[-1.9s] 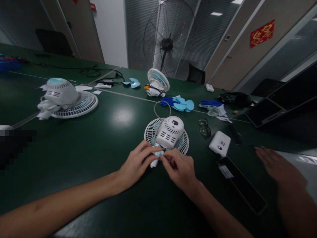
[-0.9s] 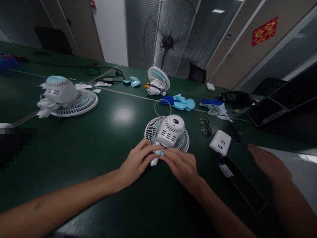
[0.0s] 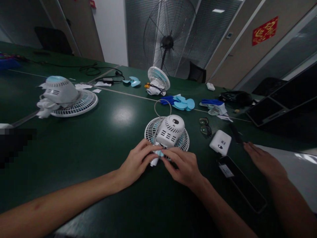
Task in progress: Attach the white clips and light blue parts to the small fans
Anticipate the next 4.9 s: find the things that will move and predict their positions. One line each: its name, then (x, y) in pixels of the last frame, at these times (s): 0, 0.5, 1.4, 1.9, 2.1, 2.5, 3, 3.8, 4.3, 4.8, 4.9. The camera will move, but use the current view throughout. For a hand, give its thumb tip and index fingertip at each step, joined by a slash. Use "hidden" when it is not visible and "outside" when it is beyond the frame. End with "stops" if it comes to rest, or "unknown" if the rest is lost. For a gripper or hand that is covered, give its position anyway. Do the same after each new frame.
small white fan with dark hole in motor housing: (168, 134) (167, 134) (167, 134) (167, 134) (167, 134) (166, 134) (167, 134) (166, 134) (166, 134) (162, 131) (147, 112)
left hand: (155, 155)/(163, 148) (156, 155)/(162, 149) (156, 156)/(163, 149) (156, 156)/(162, 148) (156, 156)/(163, 149) (155, 156)/(162, 148) (155, 156)/(162, 149) (155, 156)/(162, 149) (155, 157)/(162, 149) (144, 133)/(143, 128) (133, 116)/(131, 111)
right hand: (164, 159)/(162, 152) (163, 155)/(164, 158) (163, 155)/(164, 157) (162, 155)/(163, 155) (163, 154)/(164, 160) (162, 157)/(162, 153) (163, 158)/(162, 152) (162, 157)/(162, 154) (162, 153)/(165, 161) (159, 165)/(154, 161) (158, 164)/(154, 161)

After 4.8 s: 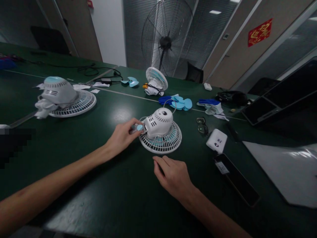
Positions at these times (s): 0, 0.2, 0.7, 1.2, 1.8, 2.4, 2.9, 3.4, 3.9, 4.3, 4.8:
small white fan with dark hole in motor housing: (159, 130) (145, 112) (122, 92) stops
small white fan with light blue cap: (66, 98) (66, 98) (66, 98) (66, 98) (66, 98) (65, 98) (66, 99) (87, 113) (139, 132) (171, 133) (170, 132)
left hand: (143, 132)/(142, 127) (132, 116)/(130, 111) (124, 100)/(115, 93) (174, 204)/(190, 186) (91, 118)/(87, 105) (55, 109)/(53, 100) (53, 109)/(33, 103) (81, 128)/(75, 128) (130, 150)/(127, 152) (161, 146)/(160, 147) (147, 162)/(154, 159)
right hand: (157, 163)/(153, 159) (156, 162)/(152, 159) (158, 156)/(156, 158) (157, 155)/(161, 164) (158, 155)/(160, 164) (159, 156)/(161, 165) (158, 156)/(160, 165) (158, 156)/(160, 165) (149, 177)/(145, 171) (159, 161)/(159, 162) (154, 172)/(154, 166)

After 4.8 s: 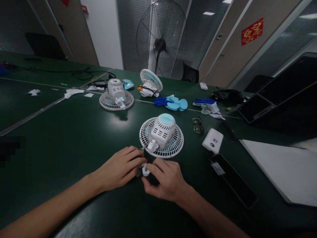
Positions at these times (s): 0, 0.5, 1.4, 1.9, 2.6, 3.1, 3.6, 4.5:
white plastic clip: (144, 164) (142, 161) (137, 158) (138, 147) (147, 150) (147, 151) (151, 155) (150, 153)
small white screw knob: (146, 172) (137, 177) (166, 151) (158, 154) (155, 158) (159, 153) stops
left hand: (138, 167)/(146, 163) (137, 166)/(145, 158) (144, 162)/(144, 153) (144, 150)/(139, 144) (148, 161)/(148, 146) (147, 160)/(148, 146) (151, 168)/(152, 149) (147, 164)/(150, 146)
right hand: (145, 177)/(145, 170) (140, 181)/(138, 176) (168, 151)/(168, 150) (160, 155)/(160, 155) (160, 158)/(156, 158) (161, 152)/(158, 152) unknown

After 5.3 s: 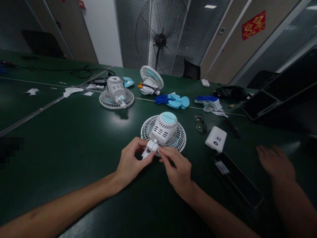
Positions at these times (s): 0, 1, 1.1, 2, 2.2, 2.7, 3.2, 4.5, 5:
left hand: (154, 153)/(151, 147) (152, 155)/(160, 147) stops
right hand: (163, 154)/(157, 149) (161, 154)/(158, 151) (160, 154)/(158, 153) (161, 152)/(160, 157) (161, 153)/(159, 154) (163, 155)/(159, 152) stops

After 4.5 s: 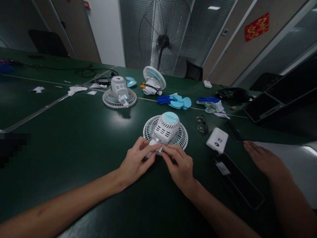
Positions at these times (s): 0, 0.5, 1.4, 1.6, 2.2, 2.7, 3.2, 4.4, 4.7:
right hand: (164, 153)/(161, 148) (163, 153)/(160, 149) (162, 153)/(158, 150) (161, 153)/(158, 149) (162, 151)/(164, 160) (165, 155)/(157, 150) (161, 151)/(162, 157) (163, 154)/(160, 150) (162, 153)/(161, 155)

